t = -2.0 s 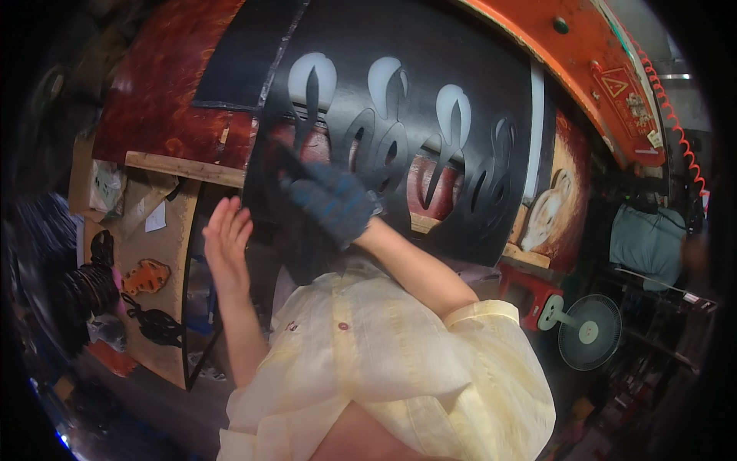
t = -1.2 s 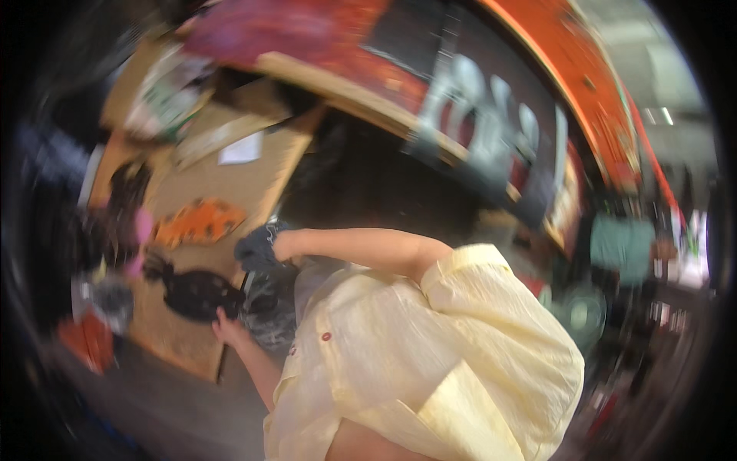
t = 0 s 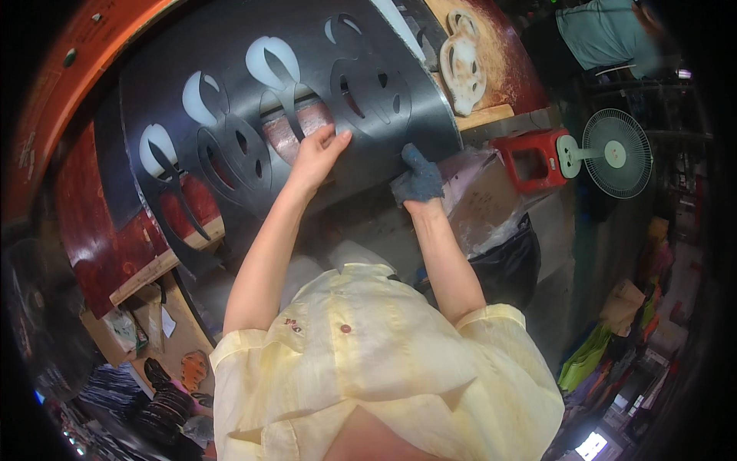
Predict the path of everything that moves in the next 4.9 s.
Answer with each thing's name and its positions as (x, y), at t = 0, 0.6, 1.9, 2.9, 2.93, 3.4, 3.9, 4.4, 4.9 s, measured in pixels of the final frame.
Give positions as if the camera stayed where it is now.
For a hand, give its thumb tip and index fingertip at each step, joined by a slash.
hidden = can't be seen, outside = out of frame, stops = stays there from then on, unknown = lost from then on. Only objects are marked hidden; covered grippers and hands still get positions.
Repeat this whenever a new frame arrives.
large black leather sheet with cutouts: (276, 98) (266, 73) (260, 88) (271, 92) (270, 93) (257, 93) (243, 94) (215, 84) (176, 82)
figure-eight shaped cutting die: (463, 65) (463, 65) (463, 65) (478, 82) (472, 80) (380, 86) (337, 57) (325, 31) (325, 24)
left hand: (354, 133)/(351, 130) (349, 136)/(352, 128) (161, 231)/(170, 230) (160, 234)/(164, 234) (160, 234)/(165, 234) (172, 226)/(164, 221) (175, 226)/(164, 221) (167, 208)/(150, 205) (187, 191)/(173, 181)
right hand: (405, 147)/(401, 138) (420, 154)/(411, 149) (436, 75)/(472, 53) (523, 98)/(477, 77) (517, 96)/(470, 76) (428, 75)/(376, 56) (421, 63)/(433, 53) (274, 64)/(309, 14) (282, 57)/(317, 10)

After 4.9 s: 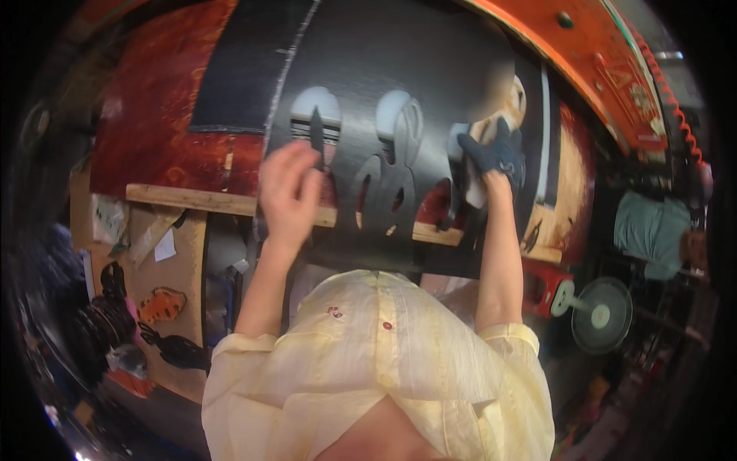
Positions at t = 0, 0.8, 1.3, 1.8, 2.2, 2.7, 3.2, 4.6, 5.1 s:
large black leather sheet with cutouts: (409, 109) (409, 109) (409, 109) (420, 80) (435, 66) (436, 87) (434, 82) (391, 110) (391, 110)
figure-eight shaped cutting die: (493, 133) (362, 38) (356, 36) (363, 29) hidden hidden hidden (410, 69) (400, 65)
red wooden sliding press board: (225, 156) (225, 156) (225, 156) (239, 111) (275, 65) (286, 47) (285, 54) (219, 148) (219, 148)
left hand: (318, 181)/(315, 161) (291, 196)/(282, 183) (296, 183)/(288, 179) (311, 145)/(302, 139) (324, 111)/(314, 101) (330, 94)/(321, 84) (331, 103)/(322, 91) (291, 227)/(283, 230) (377, 162)/(355, 114)
right hand: (461, 139)/(502, 121) (328, 45)/(366, 20) (320, 45)/(354, 19) (496, 107)/(492, 107) (551, 61)/(544, 68) (459, 121)/(466, 117) (460, 131)/(468, 129) (438, 47)/(412, 39) (419, 51)/(402, 39)

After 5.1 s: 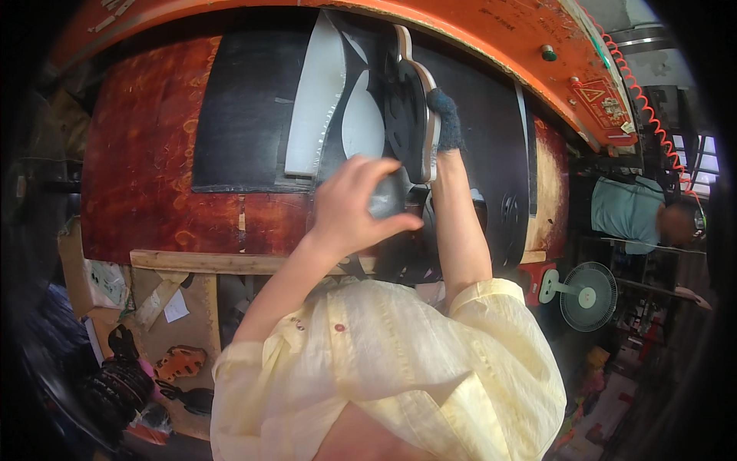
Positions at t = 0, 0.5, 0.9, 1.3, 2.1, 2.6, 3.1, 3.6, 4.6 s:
figure-eight shaped cutting die: (417, 106) (441, 108) (455, 109) (454, 120) stops
black cut leather shoe upper: (403, 113) (264, 112) (333, 120) (327, 119) (269, 221) (194, 392) (205, 383) hidden hidden
left hand: (407, 216)/(380, 167) (232, 139)/(236, 144) (301, 168)/(302, 169) (322, 143)/(322, 127) (260, 246)/(262, 236) (191, 409)/(185, 398) (212, 396)/(213, 390) (231, 262)/(222, 250) (606, 333)/(608, 298)
right hand: (438, 93)/(410, 65) (461, 106)/(446, 95) (419, 115)/(419, 109) (350, 88)/(342, 85) (293, 171)/(284, 161) (198, 322)/(191, 319) (262, 296)/(259, 290) (394, 230)/(393, 216) (472, 240)/(472, 237)

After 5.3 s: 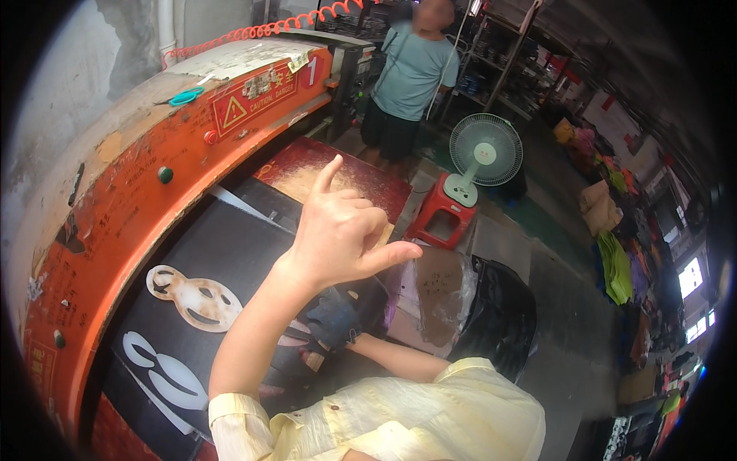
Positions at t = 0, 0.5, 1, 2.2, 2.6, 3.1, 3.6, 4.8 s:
large black leather sheet with cutouts: (225, 265) (225, 265) (225, 265) (225, 265) (225, 265) (225, 265) (225, 265) (231, 306)
figure-eight shaped cutting die: (198, 300) (198, 300) (198, 300) (198, 300) (198, 300) (198, 300) (188, 298) (151, 346)
left hand: (414, 252)/(359, 244) (378, 271)/(369, 254) (209, 399)/(192, 392) (216, 407)/(196, 400) (216, 406)/(197, 399) (217, 403)/(196, 395) (224, 457)/(215, 456) outside
right hand: (310, 328)/(311, 319) (311, 330)/(308, 317) (322, 301)/(321, 277) (328, 303)/(325, 284) (464, 122)/(442, 148) (341, 159)/(323, 177) (217, 334)/(203, 280) (158, 367)/(150, 325)

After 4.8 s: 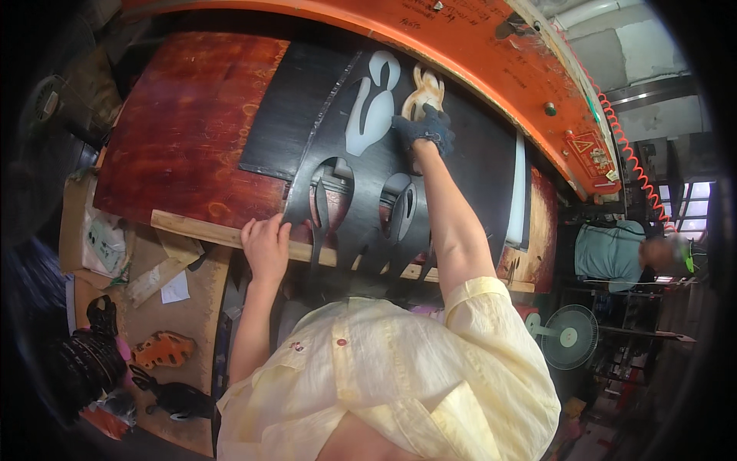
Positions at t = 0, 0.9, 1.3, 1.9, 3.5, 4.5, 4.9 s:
large black leather sheet with cutouts: (403, 167) (399, 179) (397, 183) (368, 185) (400, 130) (392, 138) (376, 158)
figure-eight shaped cutting die: (423, 115) (419, 118) (420, 117) (420, 117) (420, 117) (420, 117) (394, 102)
red wooden sliding press board: (236, 190) (236, 190) (236, 190) (236, 190) (298, 49) (251, 122) (232, 163)
left hand: (286, 225)/(280, 216) (287, 223)/(276, 210) (316, 134)/(313, 134) (264, 162)/(255, 148) (345, 107)/(327, 89) (322, 173)/(308, 154) (319, 223)/(307, 210)
right hand: (391, 122)/(426, 107) (426, 117)/(440, 111) (502, 224)/(506, 235) (494, 211)/(493, 220) (486, 157)/(493, 154) (408, 100)/(439, 81) (359, 114)/(401, 88)

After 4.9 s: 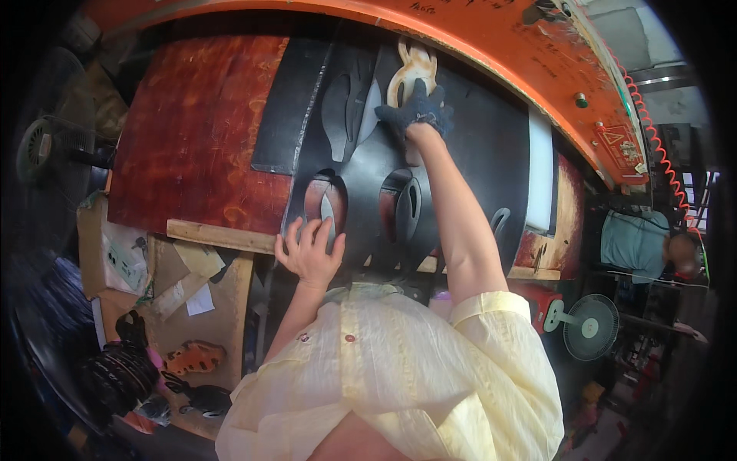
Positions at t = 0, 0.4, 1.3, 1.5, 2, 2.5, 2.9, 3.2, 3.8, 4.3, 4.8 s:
large black leather sheet with cutouts: (397, 156) (421, 181) stops
figure-eight shaped cutting die: (412, 98) (439, 121) (508, 166) (506, 165) (514, 165) (525, 164) (511, 163) (510, 165) (498, 179) (544, 205) (524, 217)
black cut leather shoe upper: hidden hidden (403, 139) (406, 139) (457, 94) (433, 116) (387, 142) (391, 143) (410, 144) (455, 140) (455, 140)
left hand: (340, 234)/(327, 220) (337, 257)/(325, 245) (389, 208)/(402, 183) (409, 181)/(405, 173) (399, 182)/(401, 168) (378, 81)/(387, 88) (372, 87)/(365, 89) (371, 83)/(350, 82) (386, 108)/(372, 88) (413, 149)/(416, 137) (533, 185)/(547, 187)
right hand: (374, 115)/(419, 81) (430, 122)/(438, 106) (505, 175)/(511, 156) (476, 190)/(498, 160) (485, 80)/(485, 78) (460, 179)/(461, 156) (487, 153)/(515, 143) (524, 150)/(530, 144) (469, 168)/(490, 140) (548, 191)/(529, 168) (511, 203)/(493, 184)

